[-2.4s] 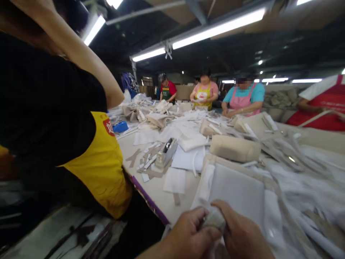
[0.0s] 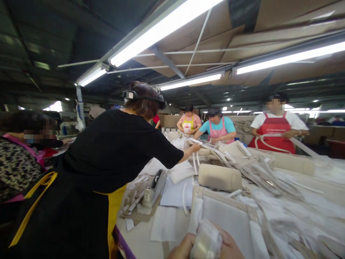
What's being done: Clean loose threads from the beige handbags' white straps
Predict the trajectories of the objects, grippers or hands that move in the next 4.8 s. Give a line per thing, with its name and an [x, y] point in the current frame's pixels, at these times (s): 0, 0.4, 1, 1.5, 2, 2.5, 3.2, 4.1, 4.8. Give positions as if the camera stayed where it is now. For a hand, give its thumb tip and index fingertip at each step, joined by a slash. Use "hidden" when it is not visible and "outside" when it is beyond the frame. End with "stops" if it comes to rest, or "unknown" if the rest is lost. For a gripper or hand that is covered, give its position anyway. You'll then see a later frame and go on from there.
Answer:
beige handbag with white-wrapped straps: hidden [222, 229] [225, 238] [228, 249] outside outside outside outside outside

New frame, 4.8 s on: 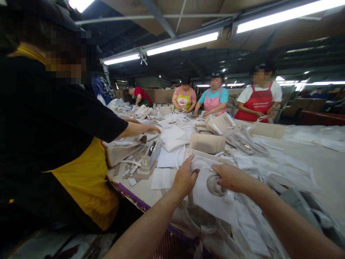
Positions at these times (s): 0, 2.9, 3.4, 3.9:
beige handbag with white-wrapped straps: [211, 194] [199, 176] [207, 173] [208, 172]
left hand: [198, 170]/[198, 158] [153, 152]/[161, 154] [187, 174]/[187, 184] [192, 183]/[199, 183]

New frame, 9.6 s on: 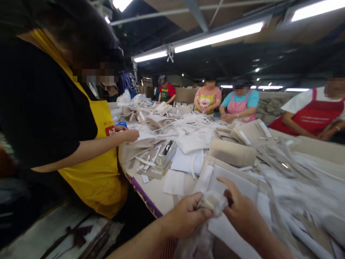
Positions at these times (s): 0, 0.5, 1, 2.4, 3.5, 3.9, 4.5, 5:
beige handbag with white-wrapped straps: [232, 212] [229, 218] [233, 218] [234, 221] [231, 222] [231, 224] [231, 219] [230, 218]
left hand: [215, 215]/[215, 213] [217, 220]/[216, 216] [221, 219]/[218, 211] [219, 206]/[219, 208] [216, 205]/[216, 210] [216, 203]/[213, 211] [209, 203]/[211, 204] [213, 205]/[215, 206]
right hand: [220, 201]/[213, 187] [220, 206]/[214, 198] [223, 199]/[216, 189] [220, 195]/[221, 198] [219, 201]/[213, 204] [218, 203]/[212, 198] stops

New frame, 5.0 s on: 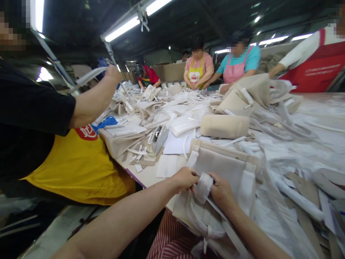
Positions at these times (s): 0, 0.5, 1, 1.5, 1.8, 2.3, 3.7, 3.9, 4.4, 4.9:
beige handbag with white-wrapped straps: [218, 191] [220, 193] [219, 196] [220, 196] [219, 195] [220, 194] [215, 194] [222, 203] [224, 202] [224, 199]
right hand: [208, 183]/[201, 176] [207, 181]/[201, 175] [207, 181]/[202, 176] [209, 181]/[206, 179] [209, 192]/[210, 193] [207, 204]/[203, 203] [197, 159]/[198, 164] [200, 186]/[200, 190] [204, 187]/[204, 193] [211, 207]/[207, 205]

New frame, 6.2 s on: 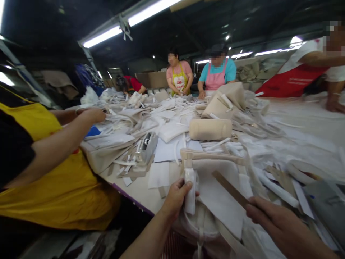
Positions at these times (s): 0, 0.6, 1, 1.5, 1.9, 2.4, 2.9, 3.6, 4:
beige handbag with white-wrapped straps: [213, 201] [214, 199] [215, 199] [214, 198] [214, 198] [213, 198] [215, 196] [213, 192] [210, 192]
tan cardboard strip: [233, 191] [218, 187] [216, 185] [201, 181] [198, 181] [206, 188] [222, 188] [198, 185] [185, 183]
right hand: [242, 206]/[246, 218] [222, 187]/[227, 196] [224, 186]/[229, 195] [206, 184]/[204, 185] [201, 184]/[200, 186] [199, 182]/[204, 190] [210, 182]/[204, 183] [199, 190]/[199, 193] [192, 184]/[192, 185]

